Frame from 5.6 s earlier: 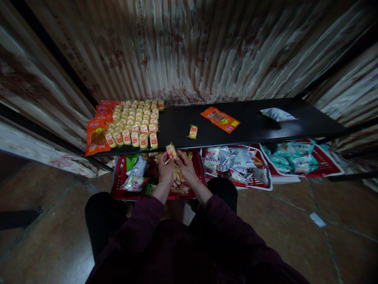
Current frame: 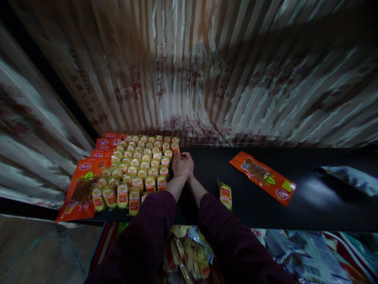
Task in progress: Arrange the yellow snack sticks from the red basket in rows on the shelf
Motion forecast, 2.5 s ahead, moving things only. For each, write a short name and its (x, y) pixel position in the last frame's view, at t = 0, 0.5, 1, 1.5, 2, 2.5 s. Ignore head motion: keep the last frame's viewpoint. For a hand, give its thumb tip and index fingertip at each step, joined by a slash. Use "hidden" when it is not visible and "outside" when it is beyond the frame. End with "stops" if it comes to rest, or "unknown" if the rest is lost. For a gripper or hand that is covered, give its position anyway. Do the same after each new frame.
right hand: (179, 159)/(180, 157) (180, 160)/(180, 158) (181, 160)/(181, 157) (185, 167)/(183, 161) (188, 210)/(181, 200) (193, 277)/(183, 260)

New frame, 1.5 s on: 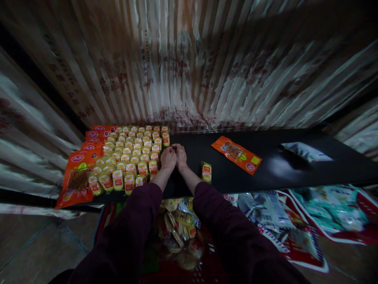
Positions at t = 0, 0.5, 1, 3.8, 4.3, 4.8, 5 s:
left hand: (171, 150)/(173, 148) (175, 185)/(179, 179) (180, 234)/(183, 227) (172, 225)/(171, 223) (174, 234)/(168, 221) (173, 234)/(169, 231) (174, 237)/(168, 232)
right hand: (173, 152)/(172, 147) (177, 185)/(170, 178) (182, 234)/(174, 224) (180, 222)/(180, 224) (180, 224)/(178, 225) (182, 223)/(181, 223) (184, 223)/(185, 218)

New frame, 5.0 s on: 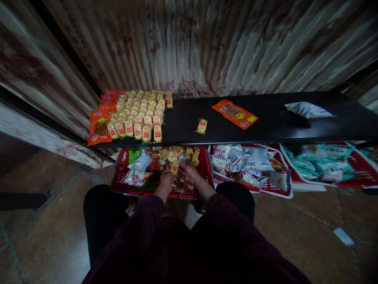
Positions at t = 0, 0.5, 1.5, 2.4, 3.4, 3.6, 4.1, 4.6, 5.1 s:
yellow snack pack with red label: (174, 168) (175, 165) (179, 165) (178, 166) (177, 165) (178, 164) (178, 160) (180, 156) (179, 155)
left hand: (174, 173)/(170, 170) (176, 172)/(171, 169) (178, 172)/(176, 164) (179, 163)/(179, 164) (176, 162)/(175, 164) (176, 161)/(176, 163) (176, 160)/(175, 157) (177, 163)/(177, 155) (177, 163)/(175, 152)
right hand: (182, 164)/(183, 161) (179, 168)/(179, 164) (183, 170)/(182, 164) (181, 168)/(180, 162) (182, 168)/(179, 161) (182, 167)/(179, 160) (182, 167)/(179, 157) (179, 163)/(180, 157) (182, 161)/(182, 153)

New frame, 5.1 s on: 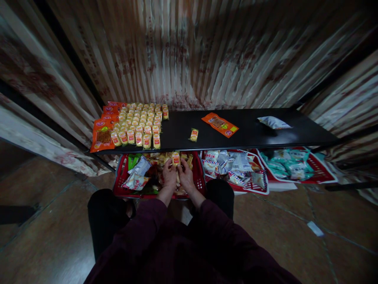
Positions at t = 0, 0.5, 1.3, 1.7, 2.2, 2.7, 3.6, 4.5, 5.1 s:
yellow snack pack with red label: (176, 159) (177, 158) (175, 146) (173, 138) (172, 133) (171, 128) (170, 120) (167, 116) (167, 115)
left hand: (174, 167)/(172, 157) (174, 166)/(174, 157) (172, 154)/(172, 148) (170, 145)/(171, 139) (169, 141)/(171, 134) (170, 135)/(171, 130) (169, 125)/(170, 123) (168, 121)/(169, 120) (169, 119)/(170, 120)
right hand: (179, 165)/(179, 158) (180, 164)/(179, 158) (178, 152)/(178, 146) (176, 144)/(175, 138) (175, 140)/(174, 134) (173, 134)/(173, 130) (171, 126)/(171, 121) (170, 124)/(169, 120) (170, 121)/(171, 116)

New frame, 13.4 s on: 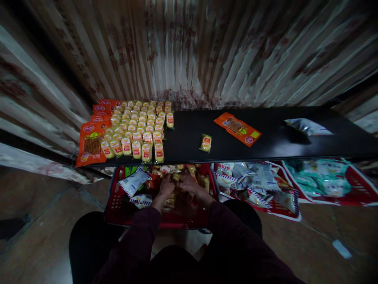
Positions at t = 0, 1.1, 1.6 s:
left hand: (172, 184)/(174, 175) (161, 166)/(160, 165) unknown

